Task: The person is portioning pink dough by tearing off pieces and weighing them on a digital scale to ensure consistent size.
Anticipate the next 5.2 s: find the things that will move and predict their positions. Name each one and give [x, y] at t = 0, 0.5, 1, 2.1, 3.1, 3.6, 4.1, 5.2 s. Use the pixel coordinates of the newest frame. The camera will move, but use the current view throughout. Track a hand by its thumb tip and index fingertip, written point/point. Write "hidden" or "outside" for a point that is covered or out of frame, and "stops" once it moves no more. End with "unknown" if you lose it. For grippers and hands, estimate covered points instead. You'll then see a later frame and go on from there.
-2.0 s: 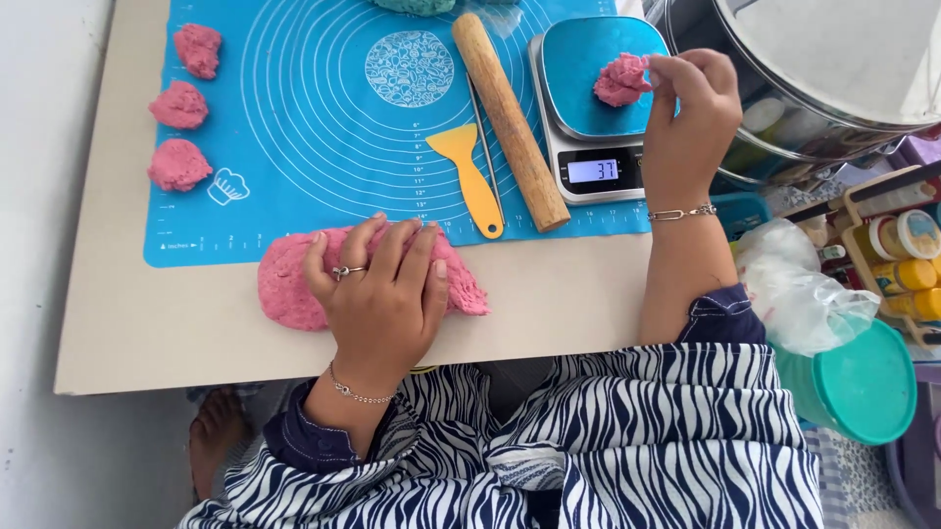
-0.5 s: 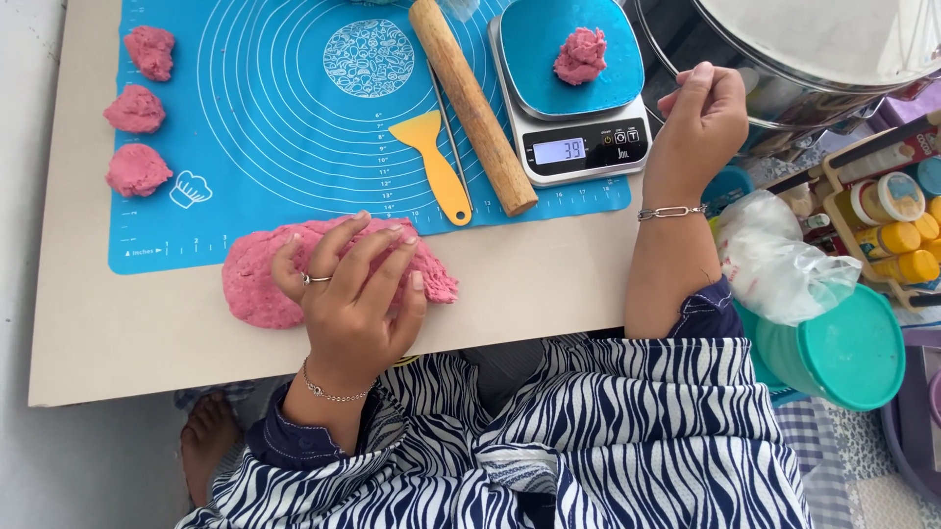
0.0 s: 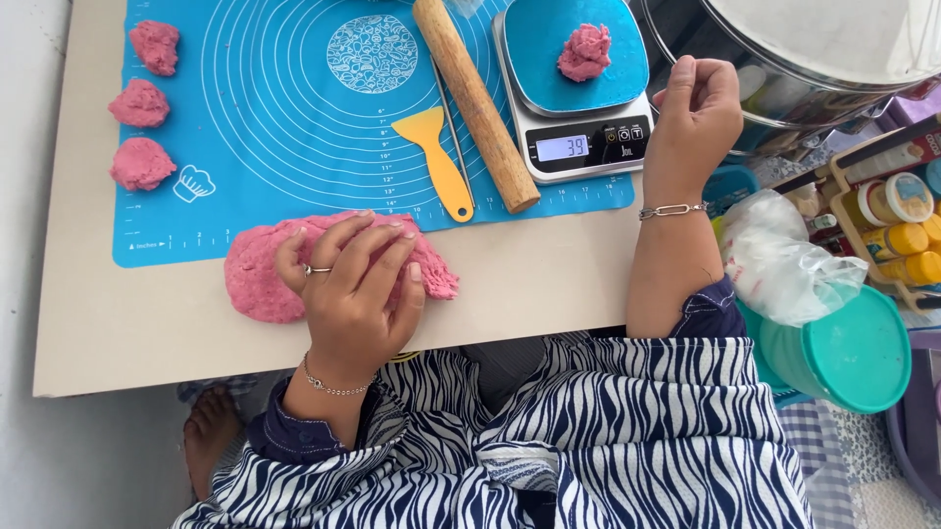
small pinch of pink dough: hidden hidden [450, 280] [539, 250] [594, 32] hidden hidden hidden
left hand: [412, 261]/[414, 242] [378, 282]/[373, 240] [436, 275]/[421, 220] [442, 273]/[416, 223] [425, 276]/[408, 222] [411, 276]/[401, 253] [428, 279]/[415, 247] [399, 268]/[394, 222]
right hand: [690, 61]/[674, 81] [446, 310]/[454, 264] [452, 296]/[448, 281] [537, 256]/[542, 258] [633, 83]/[596, 34] [691, 33]/[689, 49] [679, 47]/[669, 50] [439, 305]/[449, 288]

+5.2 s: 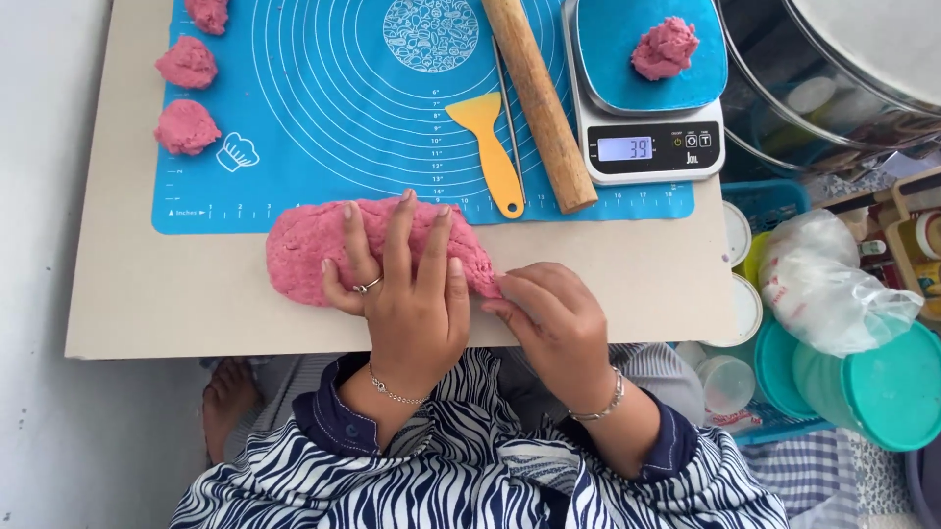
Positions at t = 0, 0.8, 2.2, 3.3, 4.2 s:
small pinch of pink dough: [493, 288] [622, 246] [529, 284] [536, 295] hidden
left hand: [449, 261]/[448, 212] [478, 265]/[449, 212] [457, 269]/[448, 212] [481, 265]/[451, 213] [476, 259]/[448, 212]
right hand: [486, 303]/[498, 286] [626, 250]/[635, 250] [541, 293]/[489, 267] [551, 310]/[495, 282] [521, 303]/[488, 260]

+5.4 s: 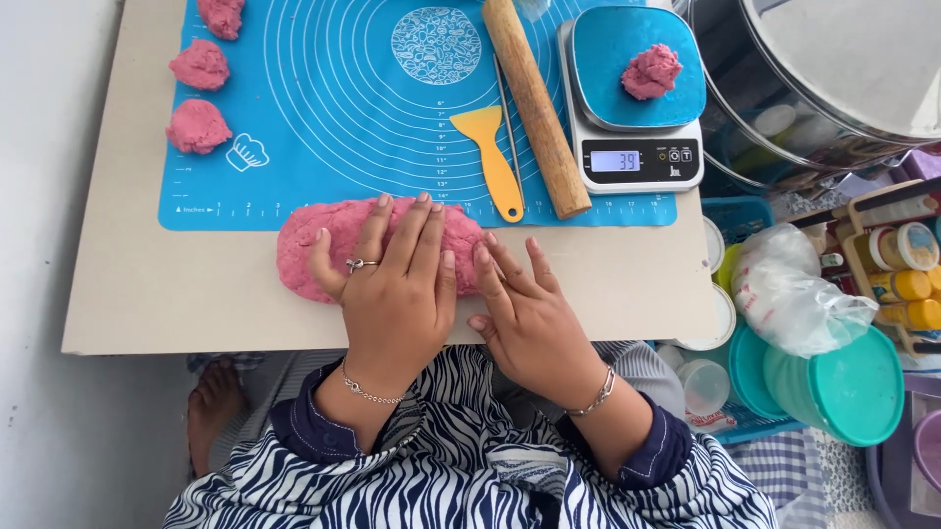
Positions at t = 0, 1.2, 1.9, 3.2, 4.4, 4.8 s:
right hand: [473, 316]/[477, 254] [479, 324]/[494, 241] [486, 328]/[494, 246] [499, 299]/[495, 300] [513, 291]/[521, 263] [492, 289]/[492, 285]

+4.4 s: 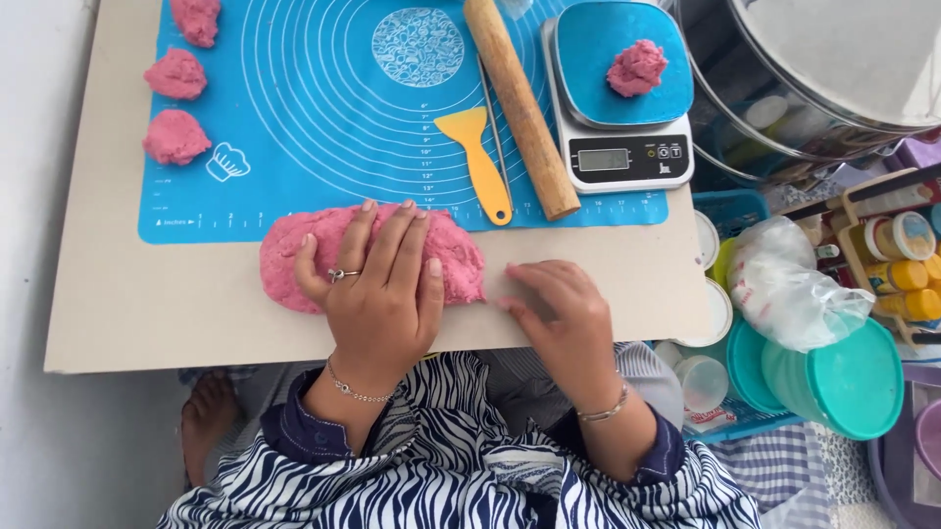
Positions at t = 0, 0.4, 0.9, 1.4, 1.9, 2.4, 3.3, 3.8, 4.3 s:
small pinch of pink dough: [482, 297] [477, 294] [570, 176] [668, 48] hidden hidden hidden hidden hidden
right hand: [503, 296]/[510, 267] [482, 294]/[482, 290] [578, 259]/[574, 255] [676, 43]/[677, 45] [685, 97]/[654, 51] [681, 97]/[689, 46] [775, 77]/[759, 84] [749, 78]/[737, 85] [674, 158]/[643, 162]

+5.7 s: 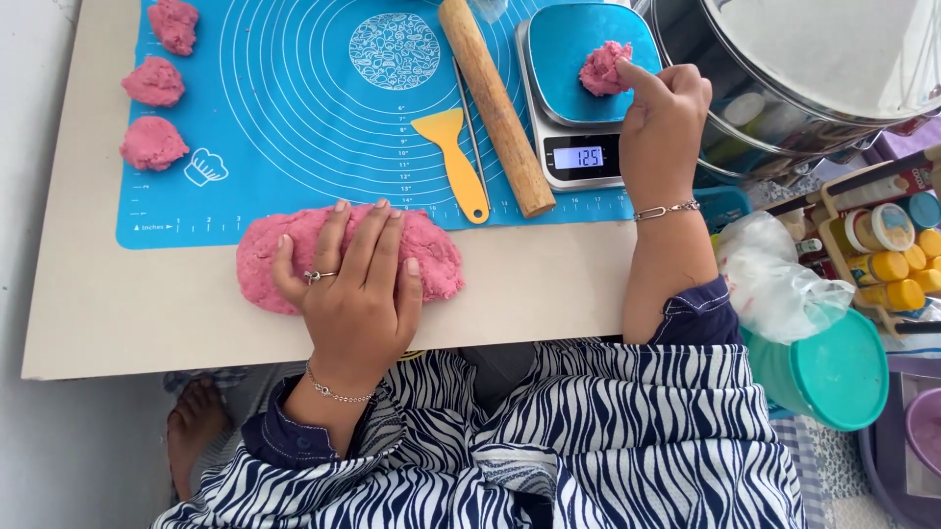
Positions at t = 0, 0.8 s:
right hand: [655, 95]/[619, 65] [455, 238]/[439, 248]

